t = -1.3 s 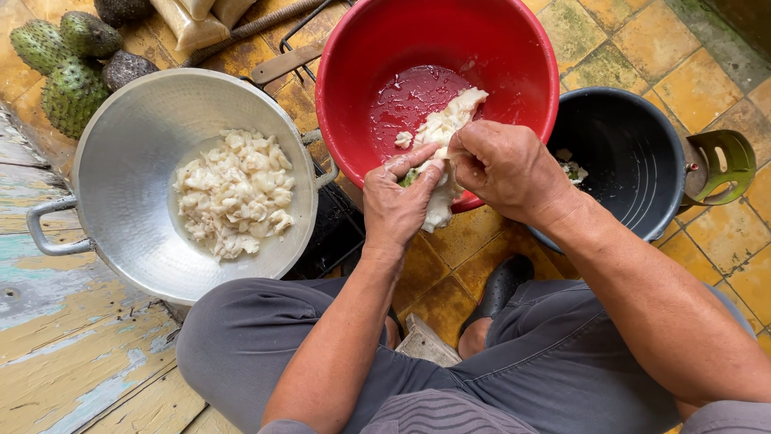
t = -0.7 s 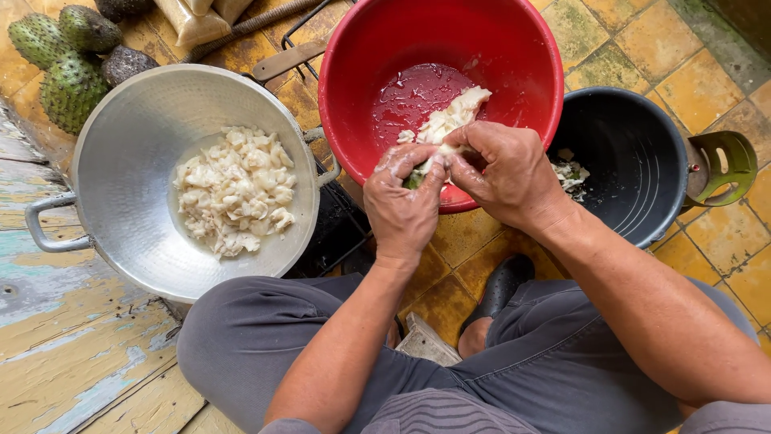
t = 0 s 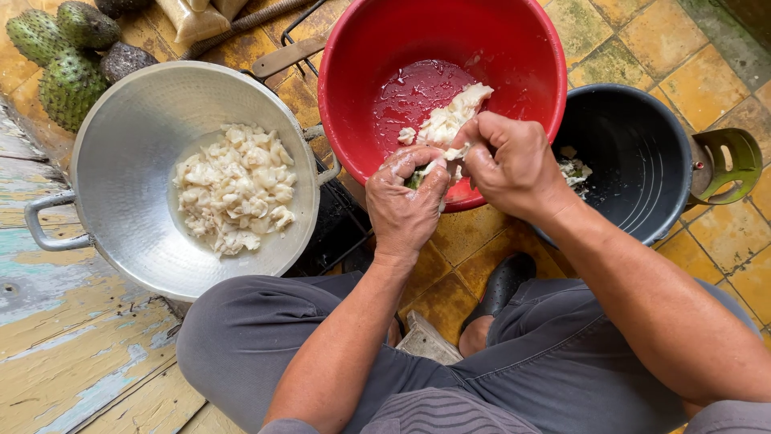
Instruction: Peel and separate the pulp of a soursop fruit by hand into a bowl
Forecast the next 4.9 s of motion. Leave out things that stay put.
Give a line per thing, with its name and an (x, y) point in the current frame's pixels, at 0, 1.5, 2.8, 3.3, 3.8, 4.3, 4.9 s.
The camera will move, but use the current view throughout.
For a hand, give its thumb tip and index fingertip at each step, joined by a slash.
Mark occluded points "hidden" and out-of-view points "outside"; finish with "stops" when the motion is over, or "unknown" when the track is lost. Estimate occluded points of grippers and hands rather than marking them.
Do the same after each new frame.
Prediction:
chunk of white soursop pulp: (429, 175) (442, 180) (426, 145) (423, 153) (418, 145) (421, 152) (411, 148)
left hand: (442, 164)/(441, 159) (420, 156)/(415, 146) (432, 159)/(404, 139) (431, 158)/(404, 148) (430, 155)/(403, 142) (431, 146)/(411, 140) (418, 142)/(395, 141)
right hand: (476, 141)/(461, 151) (486, 124)/(485, 126) (458, 146)/(456, 136) (446, 155)/(452, 158) (435, 160)/(436, 121) (447, 137)/(450, 143) (441, 168)/(439, 157)

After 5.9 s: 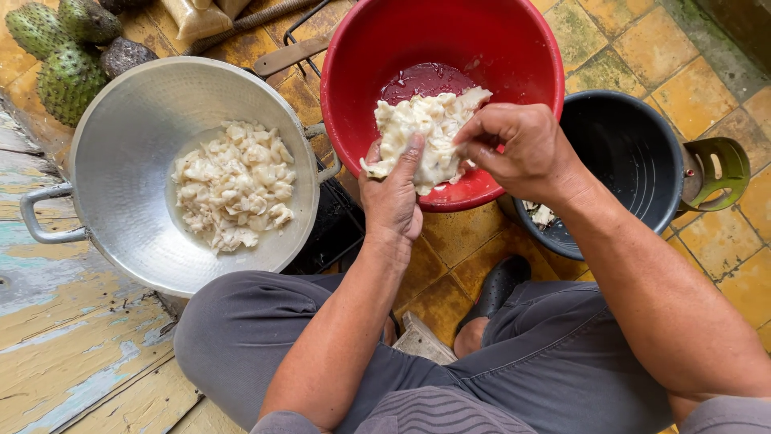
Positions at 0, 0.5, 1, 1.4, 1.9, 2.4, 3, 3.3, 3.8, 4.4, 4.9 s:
chunk of white soursop pulp: (417, 143) (439, 143) (444, 148) (430, 138) (431, 123) (433, 130) (431, 125) (418, 135) (413, 122) stops
left hand: (416, 140)/(397, 138) (440, 177)/(432, 141) (438, 187)/(431, 141) (436, 185)/(428, 135) (424, 156)/(420, 117) (433, 147)/(428, 123) (432, 145)/(418, 126) (420, 140)/(415, 139) (408, 135)/(399, 124) (427, 146)/(419, 134) (419, 138)/(413, 127)
right hand: (460, 145)/(462, 148) (449, 158)/(459, 151) (457, 149)/(464, 146) (437, 169)/(441, 158) (431, 168)/(438, 158) (432, 176)/(444, 169) (440, 167)/(447, 167) (434, 168)/(449, 174) (440, 162)/(458, 160) (433, 163)/(442, 157) (435, 156)/(452, 168)

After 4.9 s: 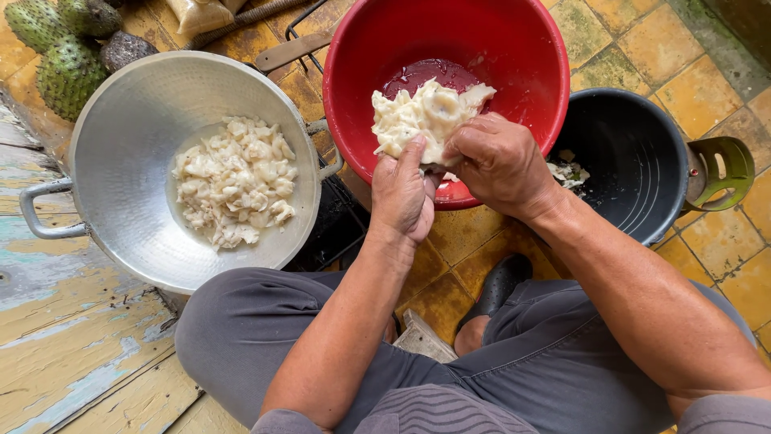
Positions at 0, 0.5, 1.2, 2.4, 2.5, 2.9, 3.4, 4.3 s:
chunk of white soursop pulp: (418, 122) (412, 117) (393, 107) (406, 106) (407, 107) (425, 108) (421, 105) (413, 102)
left hand: (423, 136)/(417, 125) (422, 136)/(403, 125) (400, 124)/(378, 110) (414, 130)/(389, 107) (418, 131)/(390, 104) (428, 147)/(416, 122) (422, 131)/(405, 111) (428, 133)/(402, 105)
right hand: (439, 153)/(456, 166) (448, 151)/(454, 157) (485, 140)/(491, 144) (495, 124)/(495, 128) (494, 119)/(498, 122) (440, 148)/(439, 133) (459, 152)/(451, 158) (475, 139)/(480, 132)

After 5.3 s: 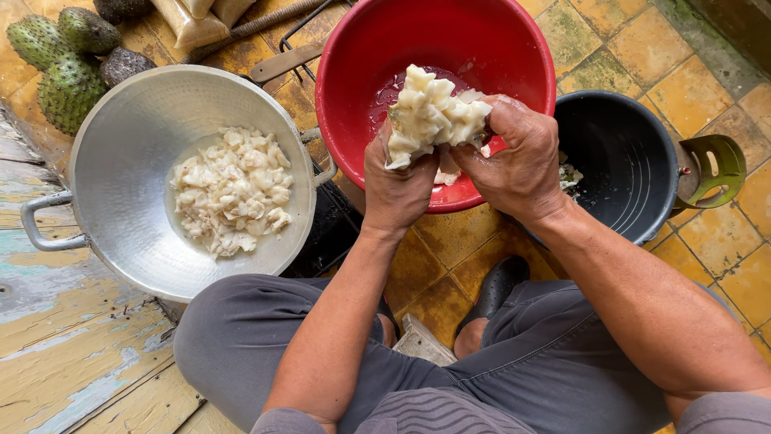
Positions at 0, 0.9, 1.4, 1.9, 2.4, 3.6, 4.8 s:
chunk of white soursop pulp: (431, 115) (433, 112) (466, 101) (454, 113) (598, 86) hidden hidden
left hand: (443, 144)/(435, 125) (436, 145)/(438, 136) (419, 123)/(404, 94) (437, 142)/(406, 144) (414, 136)/(413, 144) (379, 137)/(382, 141) (278, 90)/(354, 89)
right hand: (449, 127)/(464, 133) (446, 130)/(465, 132) (469, 132)/(479, 122) (468, 148)/(468, 133) (617, 119)/(625, 89) (617, 109)/(606, 99) (419, 166)/(425, 161)

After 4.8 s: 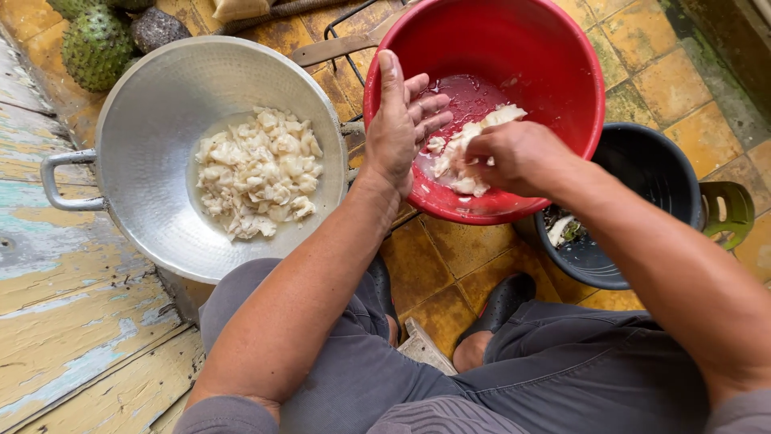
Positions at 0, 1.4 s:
left hand: (381, 67)/(429, 80) (544, 147)/(535, 105)
right hand: (470, 167)/(476, 163) (621, 92)/(617, 96)

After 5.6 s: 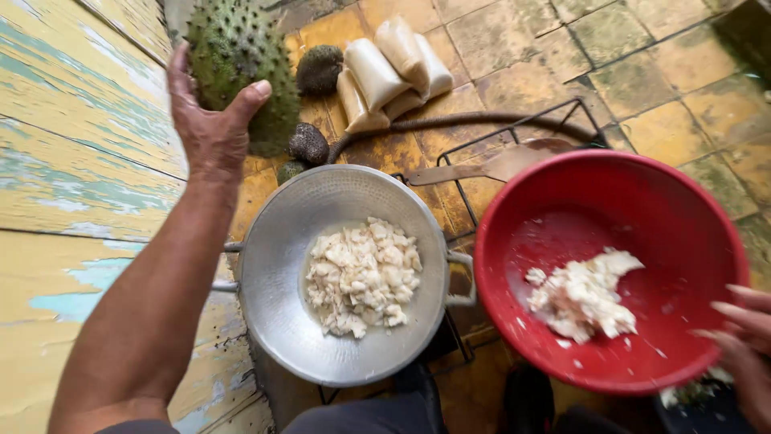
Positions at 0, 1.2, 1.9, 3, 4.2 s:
large spiky green soursop: (243, 70) outside outside outside (683, 396)
left hand: (262, 88)/(188, 40) outside/(607, 377) outside/(726, 366) outside (722, 419)/(614, 329)
right hand: (726, 338)/(723, 302) outside outside outside outside

